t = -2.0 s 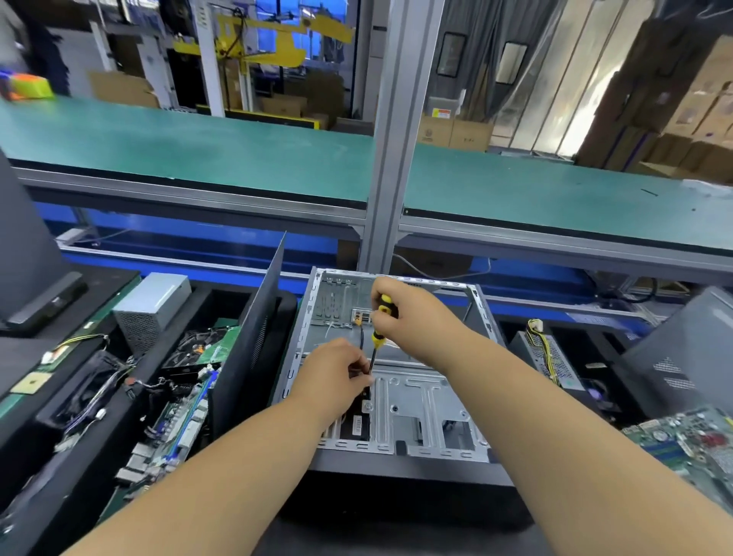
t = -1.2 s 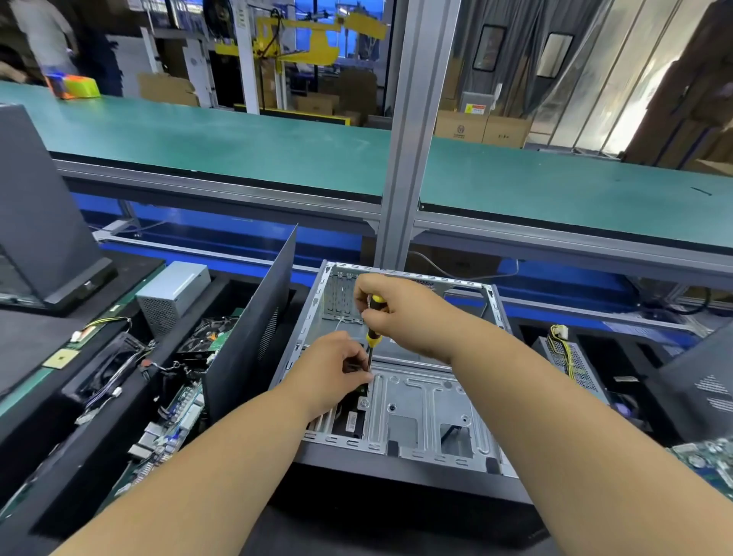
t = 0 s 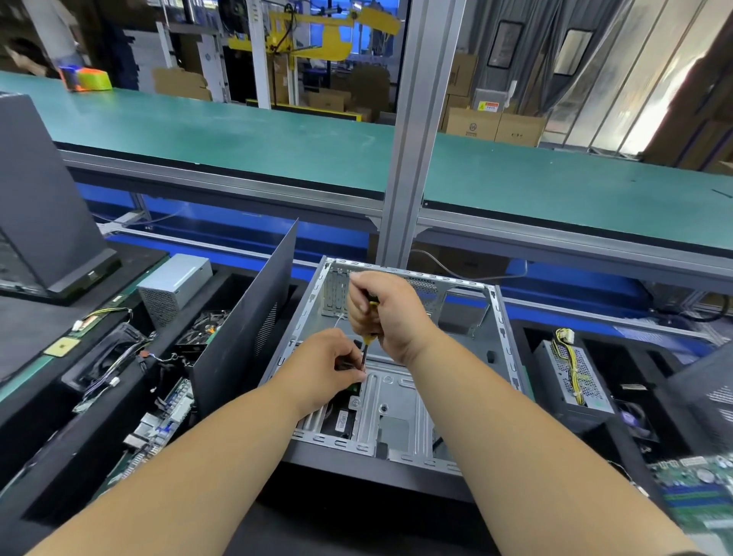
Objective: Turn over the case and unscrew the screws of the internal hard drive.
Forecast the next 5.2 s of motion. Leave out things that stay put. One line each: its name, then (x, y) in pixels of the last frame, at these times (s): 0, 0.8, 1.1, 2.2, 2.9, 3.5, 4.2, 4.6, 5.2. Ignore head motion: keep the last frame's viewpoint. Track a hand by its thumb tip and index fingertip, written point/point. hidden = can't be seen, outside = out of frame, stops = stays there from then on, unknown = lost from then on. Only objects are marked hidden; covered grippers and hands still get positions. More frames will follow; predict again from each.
right hand: (352, 279)/(368, 308) (355, 280)/(361, 306) (356, 278)/(370, 301) (355, 297)/(363, 300) (353, 299)/(375, 301) (353, 304)/(353, 304) (369, 295)/(380, 288) (371, 304)/(357, 308) (363, 297)/(372, 292)

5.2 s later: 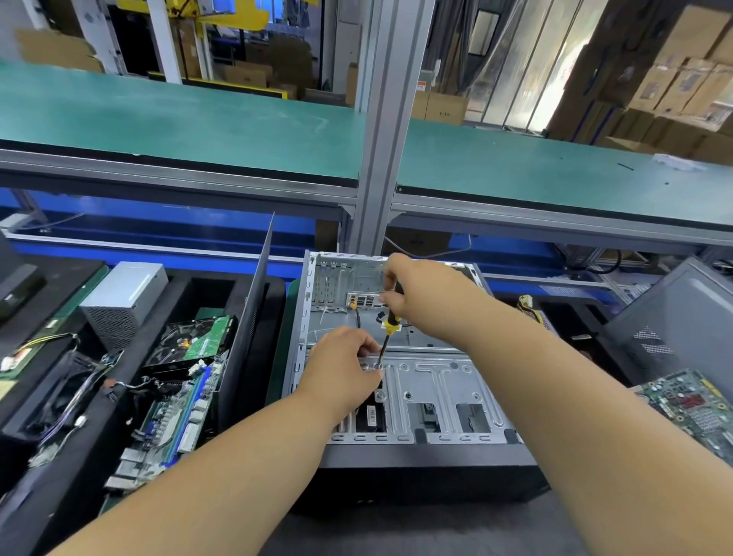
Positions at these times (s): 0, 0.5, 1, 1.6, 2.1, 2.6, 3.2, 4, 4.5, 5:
left hand: (381, 370)/(381, 351) (384, 369)/(380, 356) (362, 359)/(376, 350) (356, 356)/(370, 344) (370, 364)/(381, 358) (370, 364)/(384, 360) (375, 374)/(378, 361) (374, 370)/(379, 359) (403, 332)/(412, 311) (390, 331)/(403, 322)
right hand: (382, 291)/(389, 286) (393, 308)/(389, 309) (378, 295)/(398, 285) (377, 289)/(392, 288) (390, 308)/(384, 310) (378, 293)/(398, 283) (382, 292)/(393, 298) (372, 304)/(379, 289) (390, 281)/(388, 288) (394, 260)/(406, 298)

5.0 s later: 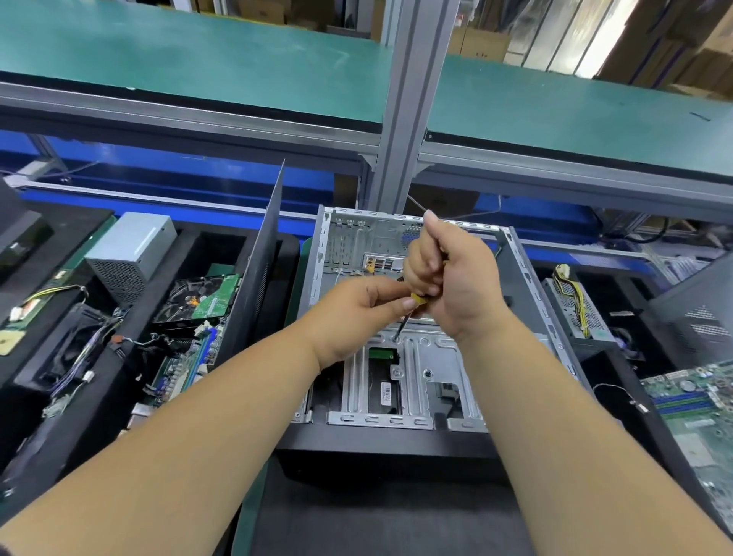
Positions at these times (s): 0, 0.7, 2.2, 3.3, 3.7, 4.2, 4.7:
yellow and black screwdriver: (419, 296) (414, 294) (408, 291) (483, 294) (469, 306) (451, 299) (448, 301)
left hand: (412, 302)/(428, 292) (422, 312)/(416, 302) (405, 299)/(416, 292) (397, 339)/(404, 317) (387, 326)/(404, 315) (393, 331)/(404, 313) (391, 331)/(404, 314)
right hand: (422, 218)/(435, 265) (407, 207)/(429, 262) (373, 211)/(411, 262) (495, 275)/(489, 284) (484, 278)/(470, 292) (468, 273)/(456, 285) (466, 274)/(454, 285)

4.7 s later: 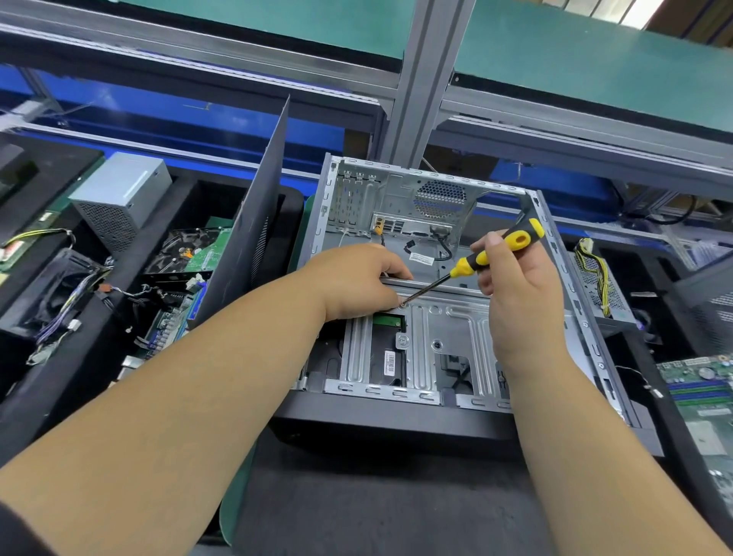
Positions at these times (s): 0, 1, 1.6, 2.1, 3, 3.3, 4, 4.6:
yellow and black screwdriver: (468, 265) (438, 246) (442, 244) (436, 239) (439, 239) (438, 241) (446, 246) (445, 250)
left hand: (400, 296)/(415, 278) (403, 297)/(418, 281) (423, 258)/(436, 248) (429, 266)/(440, 249) (431, 261)/(444, 243) (437, 272)/(431, 254) (450, 273)/(433, 254) (445, 272)/(449, 254)
right hand: (493, 234)/(476, 247) (438, 235)/(438, 220) (449, 236)/(445, 217) (423, 230)/(440, 201) (443, 225)/(423, 181) (452, 235)/(415, 193) (449, 231)/(449, 209) (455, 245)/(429, 204)

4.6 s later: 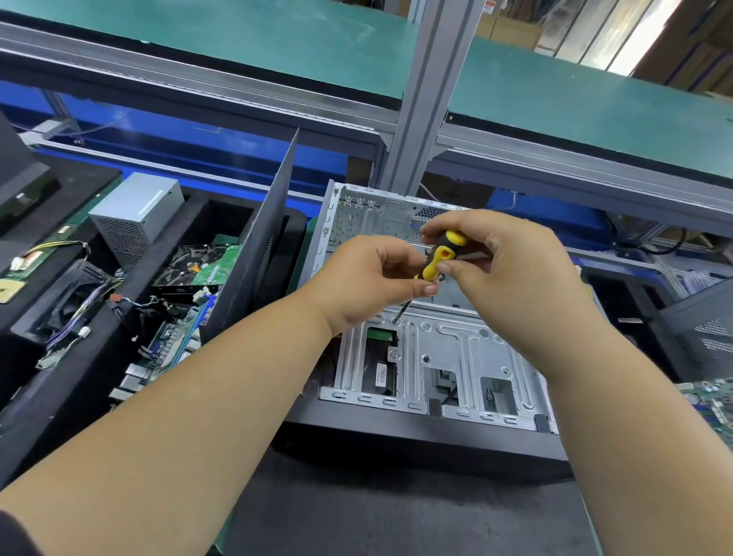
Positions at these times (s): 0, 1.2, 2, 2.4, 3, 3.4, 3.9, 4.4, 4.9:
left hand: (432, 291)/(436, 274) (432, 294)/(441, 269) (437, 288)/(451, 267) (427, 295)/(431, 274) (397, 321)/(402, 314) (403, 320)/(406, 315) (403, 316)/(402, 313) (394, 321)/(402, 316) (391, 320)/(405, 317)
right hand: (440, 266)/(417, 230) (452, 263)/(418, 229) (437, 259)/(437, 232) (446, 264)/(420, 228) (440, 255)/(430, 208) (446, 254)/(427, 214) (443, 248)/(438, 203) (416, 239)/(422, 206) (426, 244)/(424, 216)

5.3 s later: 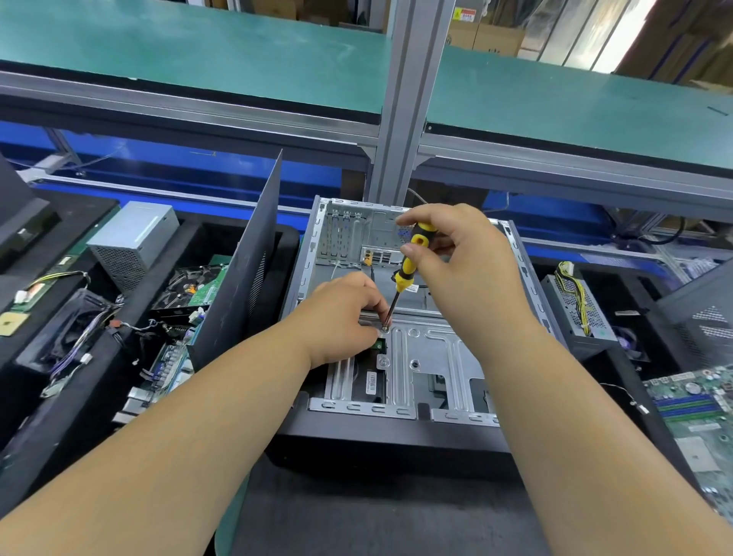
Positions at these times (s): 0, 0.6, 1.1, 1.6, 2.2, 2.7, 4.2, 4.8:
yellow and black screwdriver: (407, 271) (405, 272) (410, 270) (426, 259) (546, 275) (599, 327) (691, 409) (714, 343)
small silver screw: (386, 328) (386, 327) (385, 327) (384, 308) (430, 282) (544, 280) hidden hidden
left hand: (376, 330)/(391, 326) (385, 331)/(391, 327) (394, 330)/(384, 324) (390, 308)/(386, 308) (423, 285)/(435, 275) (530, 283)/(548, 275) (629, 328)/(641, 330) (663, 343)/(674, 346)
right hand: (405, 245)/(395, 220) (389, 253)/(398, 226) (422, 254)/(406, 216) (448, 242)/(444, 208) (548, 216)/(531, 187) (553, 282)/(556, 277) (667, 368)/(671, 370) (705, 303)/(694, 302)

